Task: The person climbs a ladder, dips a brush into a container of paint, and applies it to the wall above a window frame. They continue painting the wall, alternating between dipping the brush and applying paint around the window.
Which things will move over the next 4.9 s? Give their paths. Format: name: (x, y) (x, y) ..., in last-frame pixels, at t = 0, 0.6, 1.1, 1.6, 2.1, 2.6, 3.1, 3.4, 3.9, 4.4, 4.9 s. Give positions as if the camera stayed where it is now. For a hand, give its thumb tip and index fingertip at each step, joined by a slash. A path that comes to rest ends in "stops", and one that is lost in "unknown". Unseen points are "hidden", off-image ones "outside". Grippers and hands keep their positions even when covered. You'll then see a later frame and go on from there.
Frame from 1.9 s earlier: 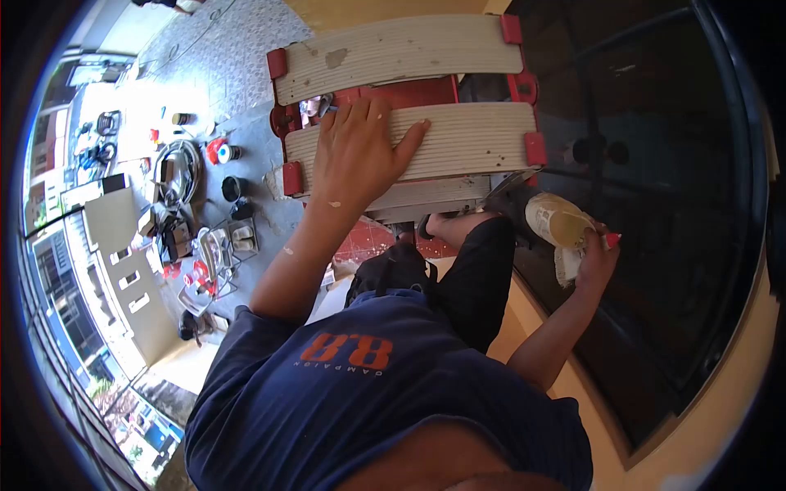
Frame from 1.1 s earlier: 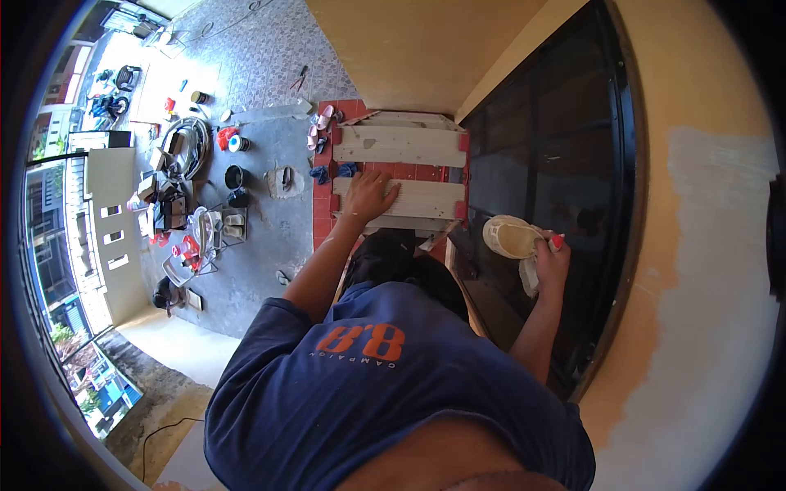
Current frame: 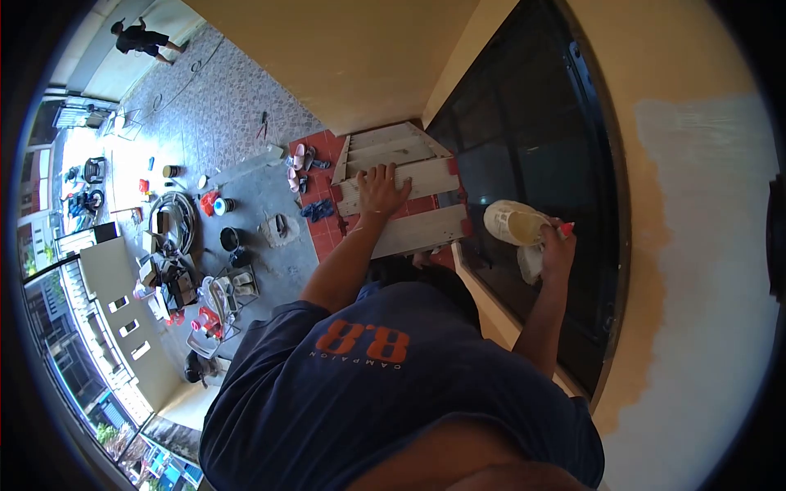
white plastic paint container: (515, 223) (528, 218) (526, 223) (525, 229) (528, 229) (525, 231) (528, 213) (534, 203) (535, 188) (537, 191) (535, 194)
wide paintbrush with red-tipped handle: (539, 252) (544, 253) (544, 257) (541, 262) (544, 261) (544, 260) (552, 242) (564, 227) (570, 210) (571, 214) (578, 207)
left hand: (408, 180)/(392, 167) (406, 182)/(392, 168) (408, 179)/(393, 164) (407, 177)/(393, 163) (412, 175)/(395, 165) (417, 166)/(395, 163) (406, 168)/(390, 177) (405, 171)/(389, 179) (406, 181)/(392, 189) (404, 173)/(388, 182) (401, 170)/(387, 177)
right hand: (546, 227)/(542, 218) (557, 226)/(556, 216) (558, 229)/(557, 218) (552, 239)/(554, 230) (556, 235)/(556, 227) (555, 236)/(553, 228) (556, 216)/(551, 211) (562, 203)/(556, 200) (566, 186)/(559, 181) (567, 188)/(561, 183) (566, 196)/(560, 191)

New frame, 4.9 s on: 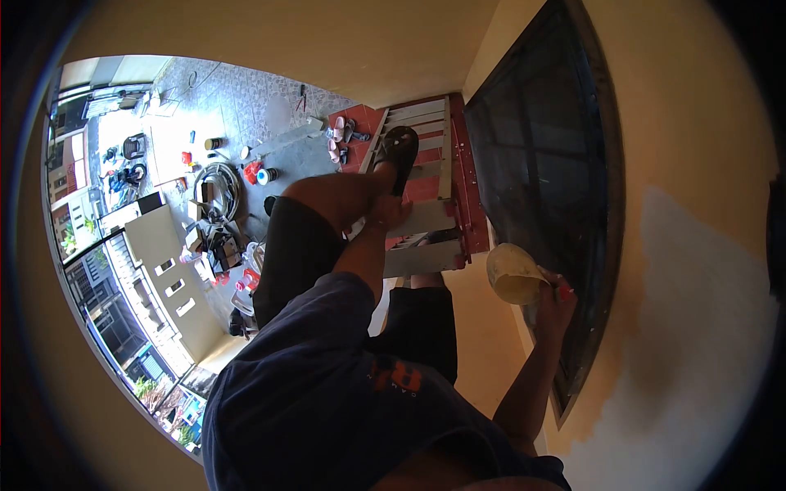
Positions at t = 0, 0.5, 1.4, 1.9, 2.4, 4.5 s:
white plastic paint container: (513, 274) (517, 292) (532, 394) (533, 361) (541, 441) (532, 353)
wide paintbrush with red-tipped handle: (553, 295) (562, 315) (585, 400) (585, 423) (603, 440) (565, 357)
left hand: (410, 204)/(399, 206) (420, 192)/(410, 187) (496, 288)/(502, 286) (527, 286)/(530, 294) (560, 435)/(571, 452) (523, 320)/(564, 364)
right hand: (544, 282)/(541, 273) (555, 300)/(551, 290) (578, 403)/(571, 385) (572, 427)/(579, 403) (600, 442)/(602, 430) (594, 341)/(598, 338)

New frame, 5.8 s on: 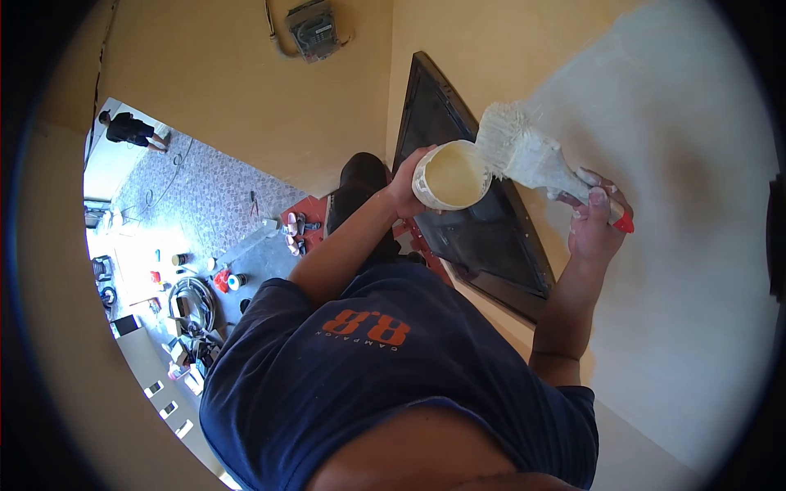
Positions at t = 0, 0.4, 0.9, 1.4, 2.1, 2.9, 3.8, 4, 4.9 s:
white plastic paint container: (451, 176) (479, 205) (482, 204) (448, 187) (435, 175) (431, 172) (427, 184) (428, 184) (430, 177)
wide paintbrush with red-tipped handle: (544, 163) (519, 143) (516, 144) (546, 171) (492, 168) (478, 166) (460, 178) (460, 177) (494, 176)
left hand: (428, 146)/(463, 160) (450, 170)/(476, 188) (432, 183)/(471, 193) (404, 173)/(450, 179) (398, 173)/(438, 160) (396, 175)/(435, 153) (391, 186)/(429, 161) (395, 186)/(431, 161) (392, 177)/(435, 163)
right hand: (594, 192)/(584, 175) (556, 186)/(551, 166) (548, 184)/(544, 168) (607, 182)/(596, 171) (512, 145)/(516, 160) (488, 150)/(498, 162) (464, 161)/(478, 166) (463, 160)/(478, 164) (527, 171)/(527, 163)

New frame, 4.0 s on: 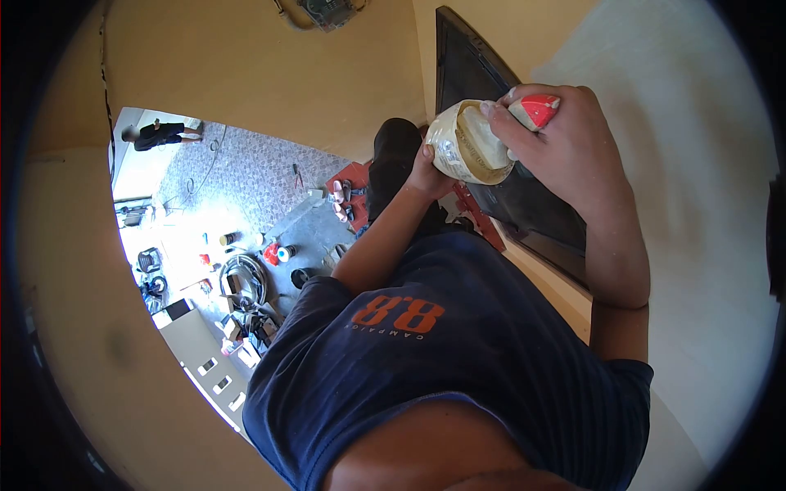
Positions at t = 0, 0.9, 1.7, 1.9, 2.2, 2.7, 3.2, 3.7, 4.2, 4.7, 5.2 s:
white plastic paint container: (464, 142) (465, 135) (479, 113) (485, 111) (477, 112) (470, 114) (476, 118) (492, 114) (481, 119) (473, 122) (473, 128)
wide paintbrush with red-tipped handle: (494, 133) (534, 129) (566, 100) (577, 93) (556, 108) (549, 111) (550, 106) (560, 98) (573, 103) (534, 109) (517, 113)
left hand: (426, 147)/(466, 117) (423, 137)/(471, 118) (429, 114)/(479, 108) (432, 113)/(482, 108) (428, 113)/(478, 106) (421, 116)/(469, 108) (426, 121)/(471, 110) (438, 117)/(484, 112) (433, 116)/(478, 110) (431, 120)/(468, 103) (433, 126)/(466, 104)
right hand: (495, 112)/(514, 117) (572, 123)/(570, 113) (631, 124)/(618, 106) (645, 125)/(630, 104) (618, 134)/(604, 115) (614, 141)/(599, 123) (611, 109)/(587, 105) (589, 101)/(576, 103) (617, 102)/(605, 99) (565, 95)/(570, 94) (530, 102)/(535, 99)

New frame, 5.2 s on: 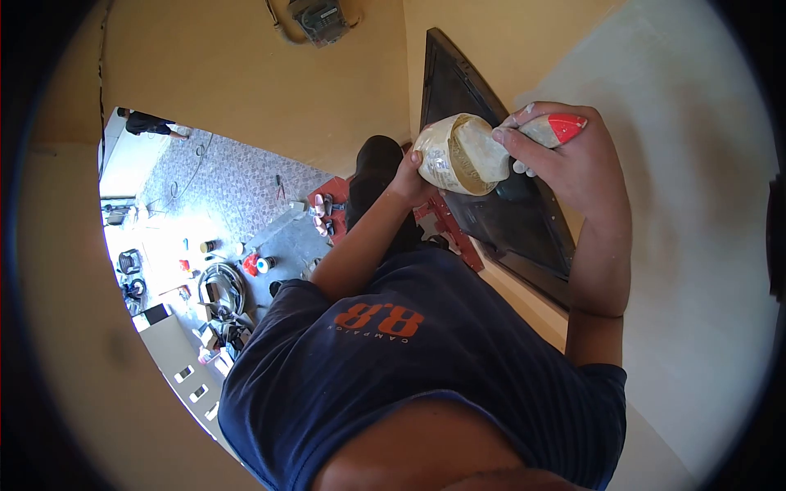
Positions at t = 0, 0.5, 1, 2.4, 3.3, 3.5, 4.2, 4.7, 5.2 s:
white plastic paint container: (454, 155) (469, 155) (456, 150) (455, 151) (453, 148) (451, 148) (442, 151) stops
wide paintbrush with red-tipped handle: (496, 146) (513, 146) (521, 153) (533, 148) (539, 143) (531, 143) (521, 147) stops
right hand: (509, 136)/(515, 131) (517, 145)/(528, 134) (543, 155)/(550, 142) (571, 162)/(574, 149) (584, 145)/(585, 136) (577, 141)/(578, 135) (561, 137)/(558, 135) (554, 139)/(553, 137) (560, 138)/(559, 134)

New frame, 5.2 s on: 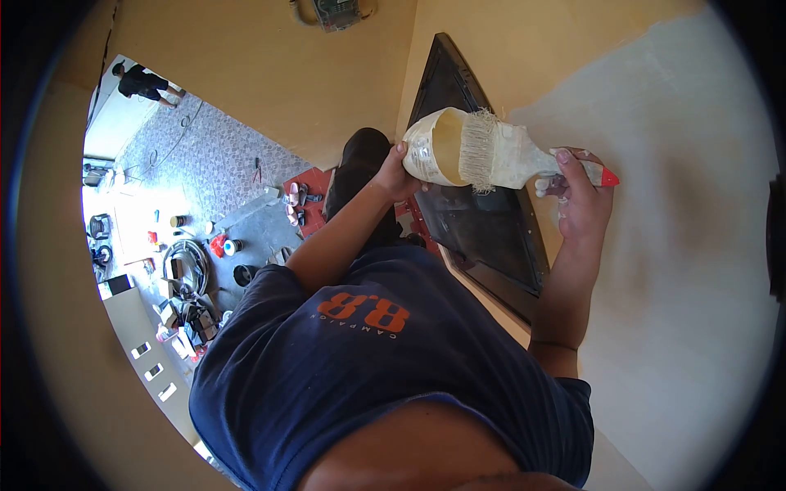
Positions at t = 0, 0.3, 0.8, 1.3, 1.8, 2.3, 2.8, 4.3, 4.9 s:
white plastic paint container: (436, 147) (439, 145) (439, 147) (440, 150) (443, 153) (446, 153) (452, 158) (464, 96) (454, 103)
left hand: (396, 142)/(438, 142) (398, 139)/(440, 137) (400, 140)/(440, 140) (401, 142)/(443, 144) (403, 135)/(444, 139) (404, 134)/(450, 139) (413, 143)/(454, 144) (427, 88)/(461, 90) (418, 97)/(448, 98)
right hand: (563, 153)/(561, 149) (565, 151)/(566, 148) (564, 152)/(563, 150) (565, 151)/(566, 146) (571, 158)/(568, 158) (568, 171)/(561, 169) (567, 176)/(559, 174) unknown

